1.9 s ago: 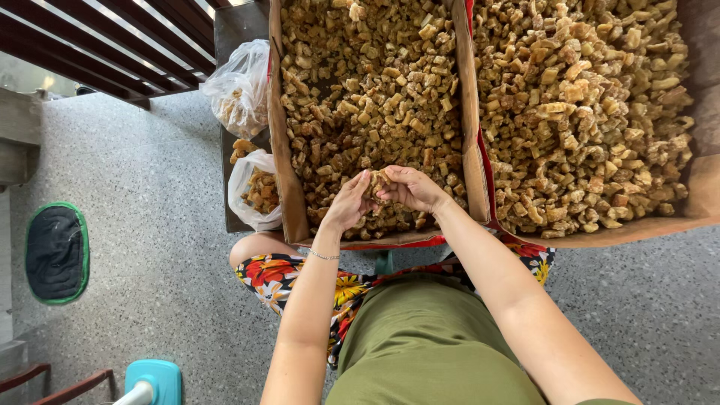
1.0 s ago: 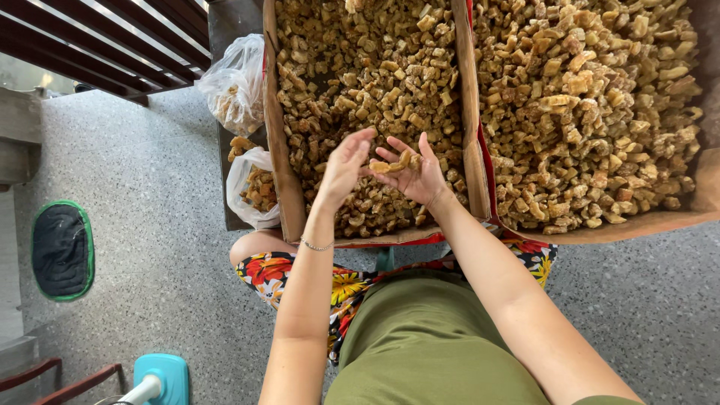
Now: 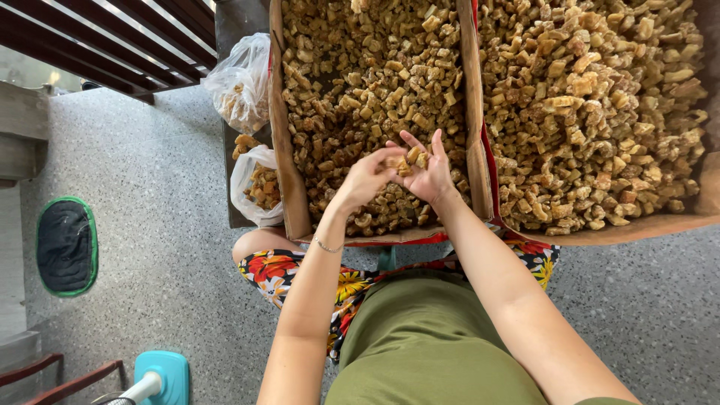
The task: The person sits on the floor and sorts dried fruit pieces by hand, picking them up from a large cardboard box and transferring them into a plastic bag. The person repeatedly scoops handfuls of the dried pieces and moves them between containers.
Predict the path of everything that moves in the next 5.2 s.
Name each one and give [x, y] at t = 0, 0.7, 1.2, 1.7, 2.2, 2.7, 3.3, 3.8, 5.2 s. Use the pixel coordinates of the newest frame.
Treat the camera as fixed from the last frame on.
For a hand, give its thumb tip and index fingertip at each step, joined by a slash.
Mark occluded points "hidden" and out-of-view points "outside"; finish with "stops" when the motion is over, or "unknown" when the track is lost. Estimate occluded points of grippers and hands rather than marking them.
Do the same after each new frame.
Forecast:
left hand: [390, 172]/[399, 155] [366, 156]/[363, 134] [367, 212]/[359, 187] [361, 195]/[355, 184] [394, 164]/[412, 144] [419, 152]/[405, 124] [418, 153]/[387, 113] [362, 183]/[352, 171] [367, 194]/[362, 170]
right hand: [442, 131]/[402, 134] [431, 134]/[405, 133] [430, 134]/[410, 138] [436, 134]/[406, 130] [435, 137]/[399, 135] [431, 135]/[398, 137] [429, 136]/[395, 135] [438, 133]/[416, 138] [411, 148]/[405, 147]

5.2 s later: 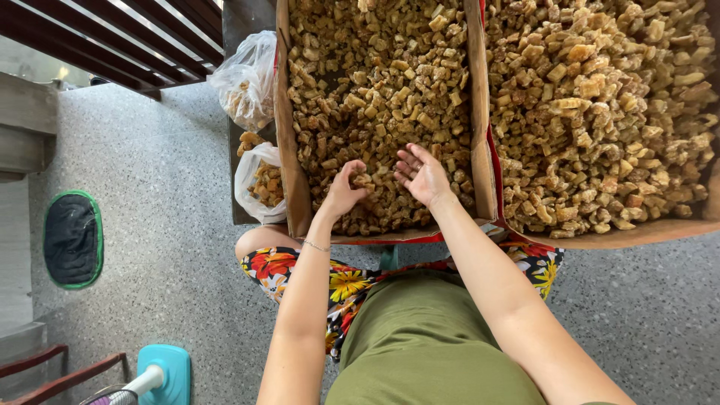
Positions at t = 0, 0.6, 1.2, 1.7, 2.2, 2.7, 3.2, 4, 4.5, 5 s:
handful of golden dried fruit pieces: hidden [402, 166] [408, 169] [424, 159] [422, 160] [415, 162] stops
left hand: [370, 192]/[365, 168] [354, 147]/[362, 144] [390, 137]/[395, 129] [392, 198]/[392, 168] [362, 184]/[361, 172] [381, 161]/[387, 142] [373, 207]/[374, 193] [400, 158]/[409, 146] [412, 145]/[418, 138] [363, 175]/[365, 163]
right hand: [415, 147]/[409, 146] [422, 140]/[391, 139] [422, 137]/[386, 142] [444, 134]/[421, 132] [445, 134]/[411, 128] [431, 134]/[410, 132] [437, 135]/[418, 135] [440, 134]/[407, 131] [434, 135]/[402, 140] [433, 134]/[411, 132]

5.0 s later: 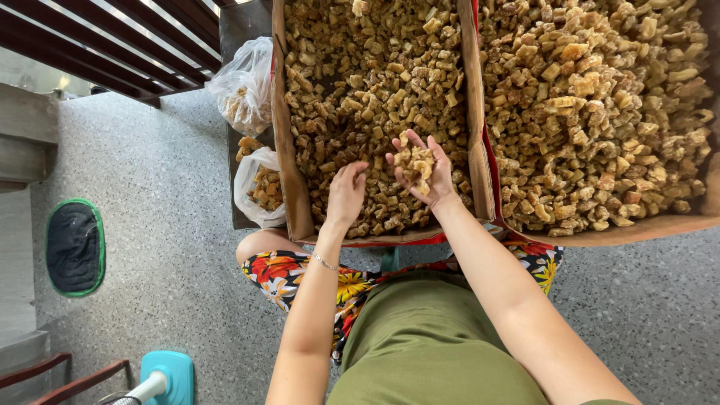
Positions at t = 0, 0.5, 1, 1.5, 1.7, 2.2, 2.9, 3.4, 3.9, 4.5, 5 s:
handful of golden dried fruit pieces: [415, 164] [519, 87] hidden hidden hidden hidden hidden hidden hidden hidden hidden
handful of golden dried fruit pieces: hidden hidden hidden hidden hidden hidden [399, 163] [406, 170] [404, 168] [395, 180] [394, 182]
left hand: [363, 177]/[364, 165] [354, 191]/[351, 178] [354, 188]/[350, 173] [351, 126]/[338, 105] [386, 124]/[371, 95] [379, 179]/[371, 155] [380, 161]/[379, 165] [388, 155]/[395, 138] [376, 173]/[375, 156] [374, 164]/[376, 161] [381, 159]/[382, 159]
right hand: [432, 135]/[409, 133] [569, 63]/[527, 57] [545, 35]/[545, 41] [417, 82]/[430, 54] [401, 112]/[419, 83] [392, 181]/[389, 157] [418, 146]/[404, 143] [428, 143]/[395, 149] [428, 141]/[398, 143] [399, 158]/[385, 158] [394, 158]/[384, 162]

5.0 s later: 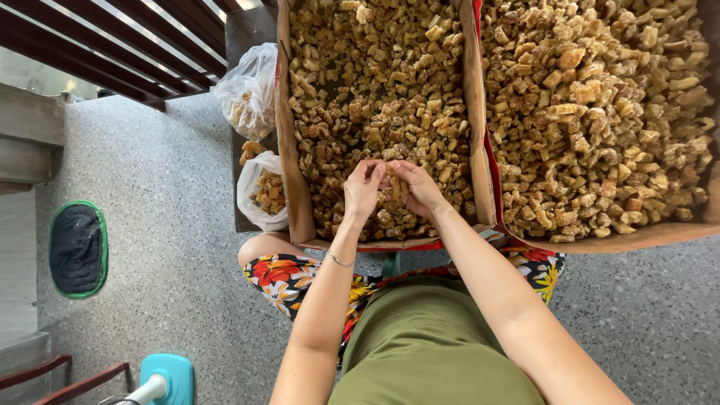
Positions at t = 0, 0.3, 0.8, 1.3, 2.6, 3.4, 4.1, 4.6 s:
handful of golden dried fruit pieces: [396, 187] [404, 179] [430, 161] [429, 161] [410, 170] stops
elongated brown dried fruit piece: hidden hidden hidden hidden [384, 168] [295, 166] hidden hidden
left hand: [382, 164]/[384, 163] [372, 160]/[384, 160] [387, 177]/[380, 154] [363, 204]/[371, 186] [376, 164]/[380, 157] [289, 173]/[283, 164] [306, 164]/[306, 153] [383, 168]/[382, 155]
right hand: [396, 162]/[385, 166] [412, 151]/[399, 161] [445, 139]/[429, 137] [451, 141]/[427, 135] [435, 142]/[397, 144] [438, 141]/[409, 146] [434, 143]/[403, 142] [437, 143]/[400, 141]

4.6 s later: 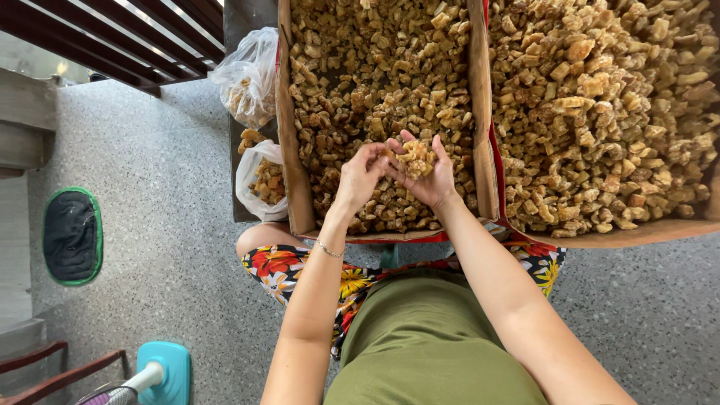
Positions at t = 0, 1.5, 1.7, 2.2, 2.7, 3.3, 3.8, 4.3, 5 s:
left hand: [385, 159]/[384, 146] [241, 176]/[237, 180] [242, 187]/[231, 183] [360, 160]/[360, 146] [376, 195]/[371, 177] [376, 173]/[376, 160] [391, 173]/[404, 138] [395, 171]/[396, 144] [393, 150]/[396, 146]
right hand: [440, 135]/[402, 133] [440, 134]/[418, 139] [444, 135]/[416, 136] [443, 135]/[408, 133] [441, 135]/[420, 133] [446, 136]/[414, 131] [442, 133]/[406, 130] [440, 134]/[402, 131] [424, 138]/[399, 140]

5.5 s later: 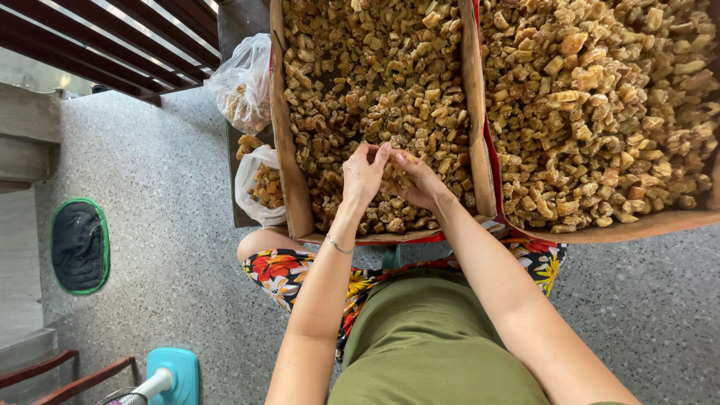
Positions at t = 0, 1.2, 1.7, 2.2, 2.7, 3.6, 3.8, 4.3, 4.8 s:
handful of golden dried fruit pieces: [397, 175] [407, 164] [409, 166] [508, 107] hidden hidden hidden hidden hidden
left hand: [388, 145]/[380, 152] [397, 170]/[388, 130] [351, 170]/[339, 151] [361, 189]/[340, 168] [358, 191]/[334, 169] [374, 147]/[365, 127] [400, 201]/[376, 160] [369, 200]/[358, 176] [397, 167]/[392, 134]
right hand: [399, 154]/[383, 152] [417, 142]/[400, 139] [427, 135]/[402, 138] [539, 75]/[513, 78] [533, 82]/[521, 89] [436, 131]/[403, 134] stops

